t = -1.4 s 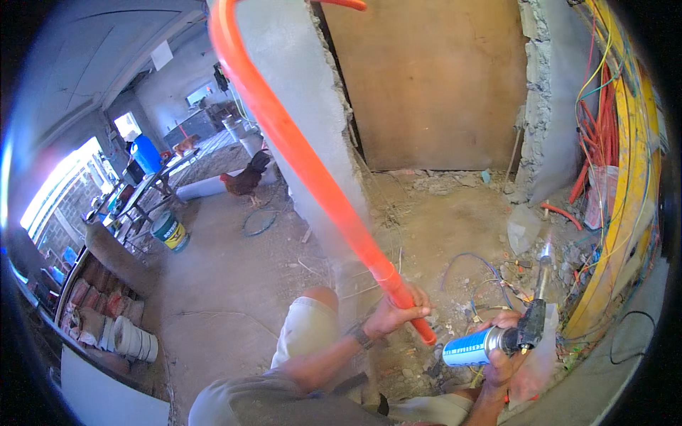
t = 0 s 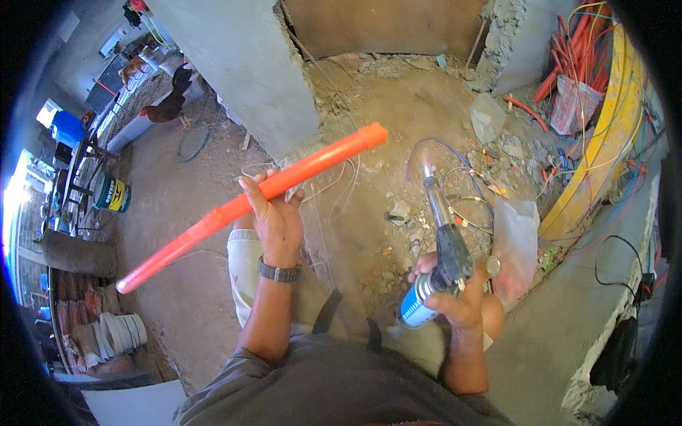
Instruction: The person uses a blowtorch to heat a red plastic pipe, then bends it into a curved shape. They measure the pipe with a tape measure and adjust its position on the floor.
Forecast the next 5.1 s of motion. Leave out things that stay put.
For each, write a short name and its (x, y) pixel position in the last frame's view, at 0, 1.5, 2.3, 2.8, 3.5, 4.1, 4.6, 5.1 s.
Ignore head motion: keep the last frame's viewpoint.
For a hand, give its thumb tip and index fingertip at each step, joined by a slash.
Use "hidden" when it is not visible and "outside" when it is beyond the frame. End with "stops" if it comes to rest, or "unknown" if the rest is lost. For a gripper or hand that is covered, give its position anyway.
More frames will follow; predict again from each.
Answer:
bent red-orange plastic pipe: (232, 210) (315, 222) (301, 199) (308, 200) (323, 202) (308, 189) (299, 191) (304, 197)
blowtorch with blue gas canister: (439, 282) (444, 281) (433, 284) (425, 270) (436, 274) (444, 282) (440, 273) (450, 293)
left hand: (243, 179)/(262, 179) (308, 241)/(296, 236) (293, 214)/(285, 199) (302, 214)/(292, 204) (323, 217)/(311, 200) (313, 205)/(294, 192) (311, 209)/(290, 206) (315, 219)/(296, 218)
right hand: (427, 302)/(427, 264) (473, 262)/(444, 255) (460, 270)/(430, 264) (449, 251)/(420, 251) (462, 250)/(434, 252) (473, 271)/(442, 266) (470, 261)/(436, 253) (481, 275)/(448, 266)

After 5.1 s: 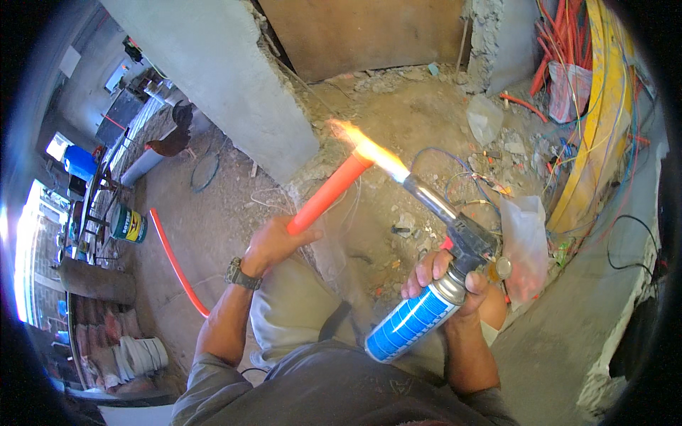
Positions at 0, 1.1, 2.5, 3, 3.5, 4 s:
bent red-orange plastic pipe: (306, 216) (323, 208) (317, 179) (343, 187) (341, 187) (346, 192)
blowtorch with blue gas canister: (441, 294) (430, 270) (441, 275) (443, 258) (450, 264) (437, 256)
left hand: (316, 235)/(300, 237) (323, 224)/(309, 197) (287, 201)/(306, 167) (305, 207)/(332, 176) (304, 215)/(328, 180) (310, 221)/(334, 186)
right hand: (471, 274)/(437, 267) (455, 251)/(427, 254) (468, 250)/(437, 253) (467, 229)/(440, 236) (476, 242)/(445, 241) (458, 231)/(432, 235)

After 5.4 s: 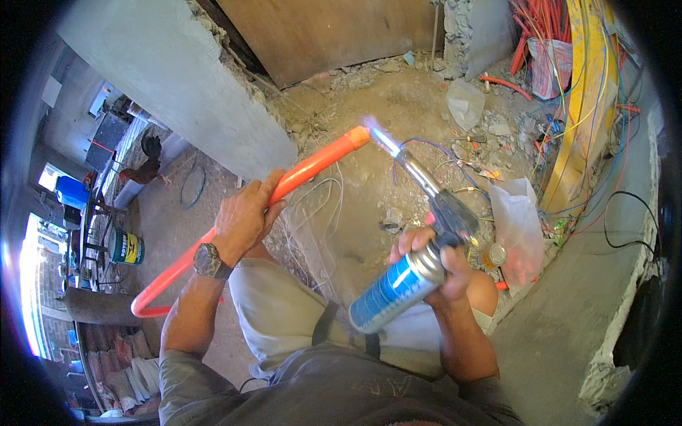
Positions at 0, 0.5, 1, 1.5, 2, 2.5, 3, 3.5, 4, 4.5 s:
bent red-orange plastic pipe: (288, 183) (270, 151) (280, 167) (289, 182) (293, 179) (306, 183) (315, 187) (312, 189) (361, 139) (366, 137)
blowtorch with blue gas canister: (420, 269) (396, 273) (415, 283) (399, 278) (393, 268) (394, 275) (394, 272) (409, 261) (438, 252) (428, 256)
left hand: (281, 204)/(279, 171) (263, 174)/(262, 153) (285, 202)/(289, 188) (285, 224)/(296, 209) (293, 218)/(303, 203) (311, 213)/(313, 199) (318, 213)/(318, 200) (319, 217)/(317, 201) (376, 146)/(365, 125) (386, 143)/(373, 124)
right hand: (452, 253)/(415, 249) (424, 266)/(397, 253) (444, 271)/(410, 258) (421, 275)/(392, 256) (403, 267)/(388, 247) (405, 265)/(392, 253) (401, 261)/(392, 246) (423, 248)/(406, 236) (449, 241)/(445, 224) (435, 247)/(429, 231)

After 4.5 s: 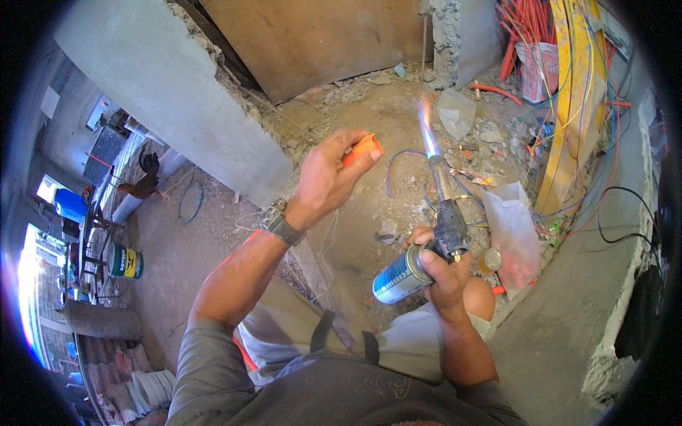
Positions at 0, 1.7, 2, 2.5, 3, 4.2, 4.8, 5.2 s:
bent red-orange plastic pipe: (357, 151) (305, 183) (306, 182) (314, 182) (317, 179) (326, 203) (291, 272) (290, 201)
blowtorch with blue gas canister: (420, 263) (403, 281) (394, 270) (394, 277) (394, 275) (405, 262) (418, 254) (399, 264)
left hand: (376, 156)/(363, 138) (316, 199)/(296, 201) (317, 199)/(293, 198) (326, 199)/(297, 195) (327, 199)/(297, 196) (318, 231)/(308, 197) (323, 233)/(311, 224) (289, 216)/(277, 203)
right hand: (426, 254)/(420, 239) (422, 256)/(394, 255) (413, 251)/(389, 251) (406, 254)/(389, 250) (404, 253)/(389, 249) (427, 233)/(399, 241) (442, 227)/(413, 233) (427, 246)/(393, 248)

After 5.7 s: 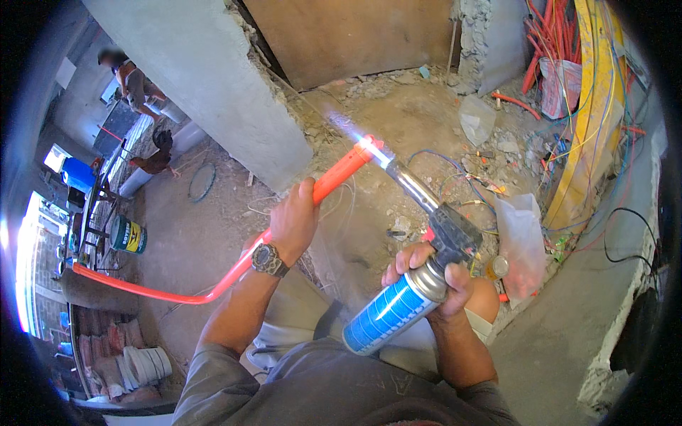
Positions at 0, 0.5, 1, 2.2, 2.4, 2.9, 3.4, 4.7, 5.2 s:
blowtorch with blue gas canister: (421, 286) (418, 266) (421, 261) (422, 275) (423, 257) (436, 278) (431, 268) (437, 272) (430, 259)
left hand: (315, 200)/(310, 182) (322, 199)/(318, 183) (321, 195)/(314, 181) (321, 196)/(304, 183) (327, 197)/(312, 185) (319, 192)/(304, 180) (322, 202)/(304, 188) (326, 208)/(318, 195) (320, 197)/(308, 185)
right hand: (451, 259)/(413, 256) (442, 249)/(412, 248) (447, 245)/(414, 244) (452, 254)/(416, 252) (446, 238)/(416, 239) (460, 252)/(425, 252) (457, 248)/(424, 248) (458, 232)/(428, 241) (461, 238)/(427, 242)

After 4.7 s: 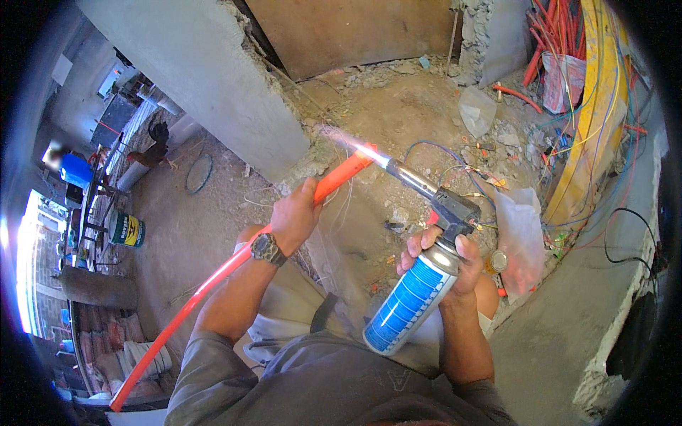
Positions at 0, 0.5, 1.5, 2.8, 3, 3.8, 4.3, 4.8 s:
bent red-orange plastic pipe: (324, 186) (310, 172) (284, 196) (237, 245) (259, 296) stops
blowtorch with blue gas canister: (434, 268) (427, 255) (433, 285) (414, 173) (381, 132) (356, 168) (371, 158) (394, 167)
left hand: (322, 200)/(314, 187) (315, 189)/(303, 177) (286, 235)/(279, 225) (291, 191)/(309, 198) (321, 201)/(333, 179) (359, 202)/(347, 164) (373, 193)/(359, 155) (398, 199)/(387, 164)
right hand: (456, 228)/(426, 237) (459, 234)/(424, 237) (470, 252)/(430, 264) (423, 150)/(412, 146) (382, 112)/(377, 113) (364, 157)/(383, 154) (399, 142)/(394, 152) (418, 159)/(415, 166)

